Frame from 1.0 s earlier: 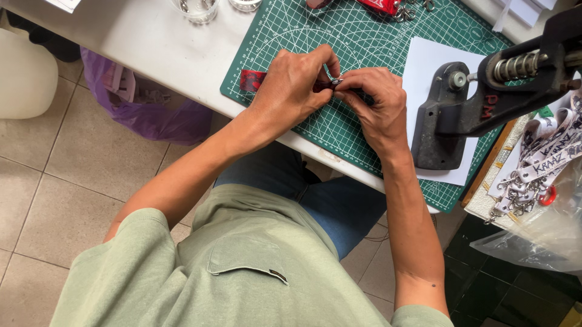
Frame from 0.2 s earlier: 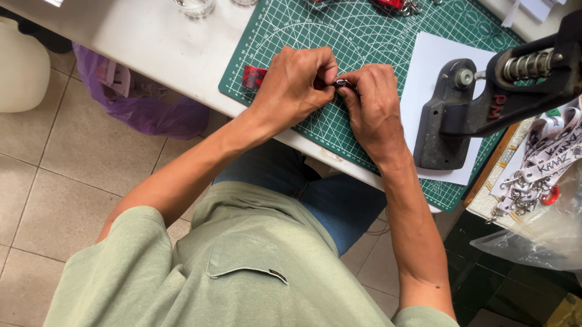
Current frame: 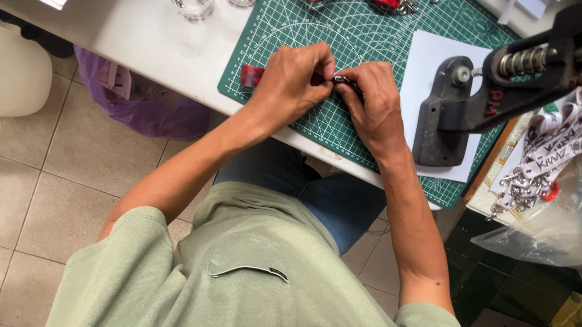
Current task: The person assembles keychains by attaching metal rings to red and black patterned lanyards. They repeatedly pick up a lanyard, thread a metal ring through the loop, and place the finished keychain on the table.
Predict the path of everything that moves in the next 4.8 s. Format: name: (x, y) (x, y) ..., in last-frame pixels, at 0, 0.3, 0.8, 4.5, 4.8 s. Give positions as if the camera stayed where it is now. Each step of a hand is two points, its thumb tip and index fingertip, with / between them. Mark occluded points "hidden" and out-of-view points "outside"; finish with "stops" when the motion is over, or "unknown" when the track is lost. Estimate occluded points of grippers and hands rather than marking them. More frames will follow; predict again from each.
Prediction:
red and black lanyard with metal clasp: (305, 80) (312, 75) (311, 80) (315, 29) (326, 29)
red and black lanyard with metal clasp: hidden hidden hidden outside (235, 108)
left hand: (331, 81)/(325, 74) (334, 82)/(334, 63) (336, 89)/(337, 74) outside (241, 110)/(234, 60)
right hand: (337, 85)/(343, 76) (337, 85)/(344, 75) (339, 86)/(343, 76) (371, 55)/(376, 46) (377, 52)/(386, 39)

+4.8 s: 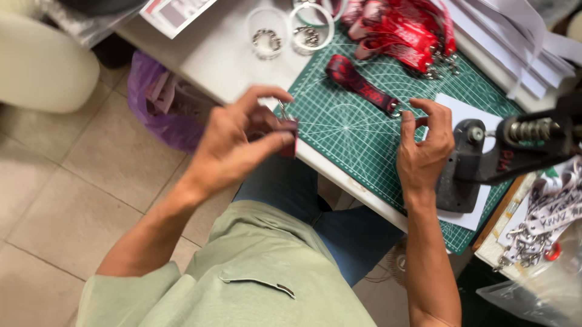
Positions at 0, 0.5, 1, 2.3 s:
red and black lanyard with metal clasp: (285, 136) (294, 140) (273, 133) (335, 142)
left hand: (289, 138)/(292, 98) (298, 182)/(314, 165) (279, 144)/(285, 130) (347, 125)/(353, 112)
right hand: (404, 108)/(412, 99) (301, 36)/(300, 24) (293, 31)/(297, 28) (360, 132)/(363, 127)

